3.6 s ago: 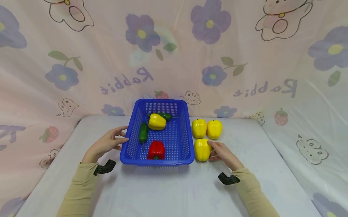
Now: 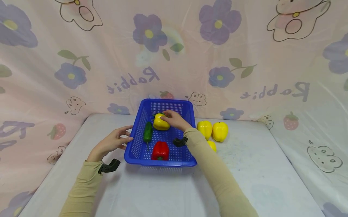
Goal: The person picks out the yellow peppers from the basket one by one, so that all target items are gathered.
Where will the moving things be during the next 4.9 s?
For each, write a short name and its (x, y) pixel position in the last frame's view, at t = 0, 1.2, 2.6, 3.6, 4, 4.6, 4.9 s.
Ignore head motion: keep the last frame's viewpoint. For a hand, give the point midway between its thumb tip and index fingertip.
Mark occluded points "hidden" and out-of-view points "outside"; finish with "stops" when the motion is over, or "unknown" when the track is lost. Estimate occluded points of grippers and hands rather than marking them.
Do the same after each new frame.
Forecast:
yellow bell pepper: (162, 122) (161, 127) (160, 132) (165, 130) (171, 126) (183, 125) (191, 124)
right hand: (163, 115) (164, 120) (162, 128) (167, 126) (174, 122) (188, 120) (197, 119)

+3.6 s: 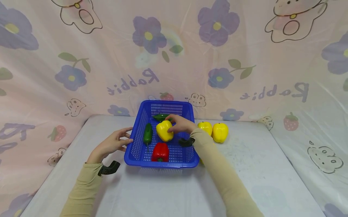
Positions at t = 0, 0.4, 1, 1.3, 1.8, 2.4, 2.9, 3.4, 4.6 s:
yellow bell pepper: (165, 131) (170, 127) (183, 126) (191, 125) (206, 129) (223, 139) (229, 149) (226, 154) (224, 153)
right hand: (167, 127) (174, 123) (188, 121) (197, 120) (213, 125) (229, 135) (235, 145) (231, 149) (229, 148)

